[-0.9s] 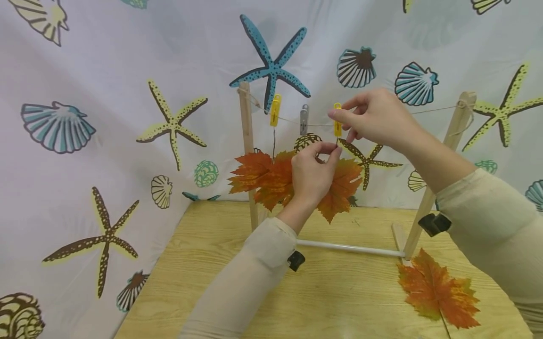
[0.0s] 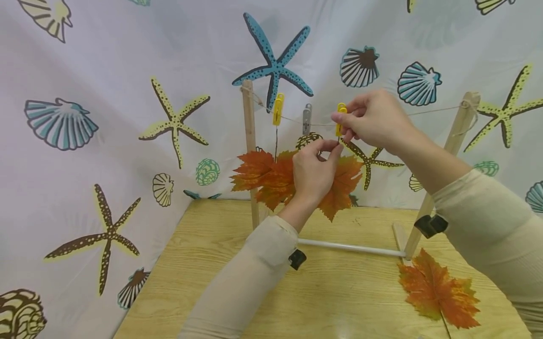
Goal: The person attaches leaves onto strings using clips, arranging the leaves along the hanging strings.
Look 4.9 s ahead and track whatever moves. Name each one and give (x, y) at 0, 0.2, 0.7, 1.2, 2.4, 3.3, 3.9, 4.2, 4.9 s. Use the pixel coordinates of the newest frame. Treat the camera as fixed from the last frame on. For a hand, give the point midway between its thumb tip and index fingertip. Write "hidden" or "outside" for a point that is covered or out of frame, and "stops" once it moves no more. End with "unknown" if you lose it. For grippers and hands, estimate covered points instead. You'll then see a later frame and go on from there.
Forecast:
left hand: (320, 147) (320, 144) (319, 149) (318, 150) (309, 156) (311, 168) (314, 176) (315, 183) (320, 189)
right hand: (315, 127) (313, 127) (313, 127) (316, 128) (328, 147) (331, 171) (332, 180) (334, 189) (340, 199)

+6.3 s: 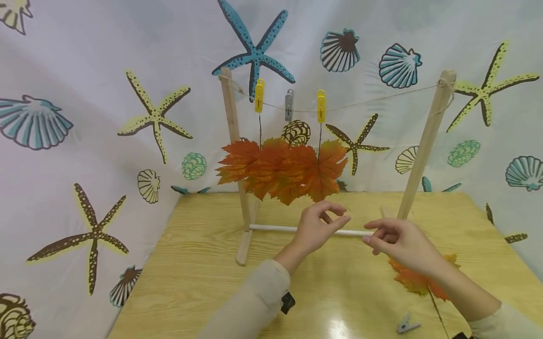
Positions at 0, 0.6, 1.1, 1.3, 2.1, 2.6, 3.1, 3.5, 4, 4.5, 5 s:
left hand: (327, 210) (341, 226) (348, 237) (350, 240) (364, 249) (370, 253) (381, 262) (386, 265) (393, 270) (402, 273) (409, 280)
right hand: (340, 227) (348, 243) (355, 253) (356, 258) (374, 271) (383, 277) (382, 286) (385, 290) (381, 293) (384, 298) (390, 300)

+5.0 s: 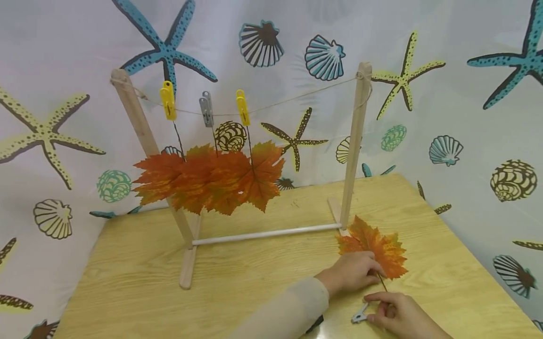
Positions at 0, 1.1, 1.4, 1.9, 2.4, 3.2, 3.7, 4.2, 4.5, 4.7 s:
orange maple leaf: (373, 248) (365, 250) (361, 249) (360, 250) (349, 254) (324, 243) (311, 238) (299, 241) stops
gray clothespin: (361, 314) (362, 308) (363, 307) (367, 301) (367, 297) (367, 276) (368, 269) (372, 256) (372, 253) (372, 250)
left hand: (358, 269) (348, 271) (344, 269) (342, 272) (338, 278) (327, 260) (322, 253) (317, 246) (315, 240) (313, 238)
right hand: (341, 294) (342, 297) (342, 294) (345, 290) (345, 284) (343, 268) (344, 260) (347, 249) (346, 246) (346, 243)

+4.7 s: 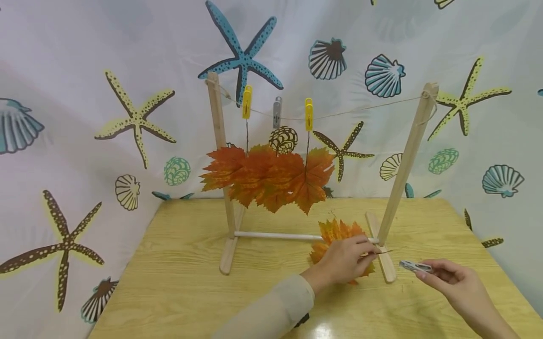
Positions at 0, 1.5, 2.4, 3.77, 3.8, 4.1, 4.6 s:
orange maple leaf: (342, 245) (344, 248) (348, 236) (347, 216) (347, 216) (346, 212) (348, 198)
gray clothespin: (416, 267) (397, 227) (387, 203) (386, 165) (386, 165) (386, 157) (386, 142)
left hand: (354, 246) (339, 216) (339, 203) (336, 185) (336, 185) (333, 181) (335, 169)
right hand: (388, 256) (374, 224) (364, 202) (364, 170) (364, 169) (364, 161) (363, 146)

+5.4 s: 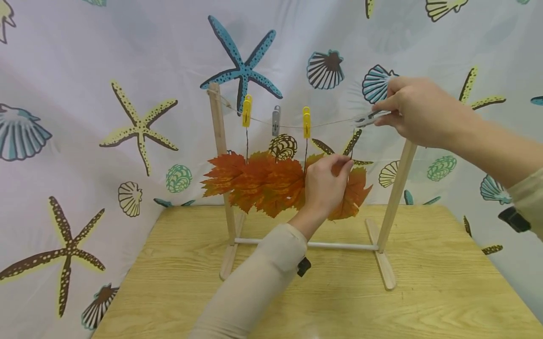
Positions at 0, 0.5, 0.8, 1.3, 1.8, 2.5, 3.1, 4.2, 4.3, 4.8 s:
orange maple leaf: (345, 190) (344, 185) (345, 182) (344, 179) (345, 176) (345, 182) stops
gray clothespin: (368, 120) (366, 110) (367, 108) (361, 115) (358, 120) stops
left hand: (330, 161) (330, 158) (330, 155) (330, 152) (329, 151) (329, 156) (323, 159) (308, 171) (306, 174) (302, 178)
right hand: (351, 125) (349, 114) (349, 112) (342, 119) (339, 123) (333, 125) (338, 123) (335, 149) (333, 155) (334, 167)

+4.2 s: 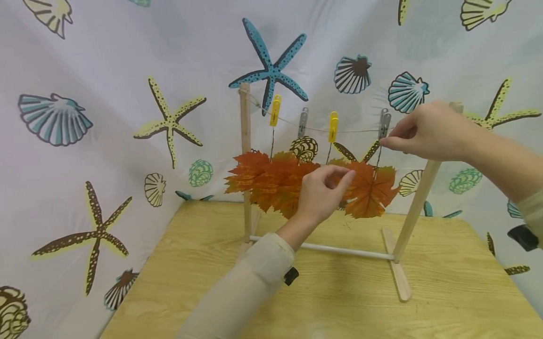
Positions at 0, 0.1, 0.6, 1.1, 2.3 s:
left hand: (331, 173) (329, 175) (325, 179) (324, 186) (326, 205)
right hand: (360, 151) (359, 157) (358, 169) (359, 181) (357, 217)

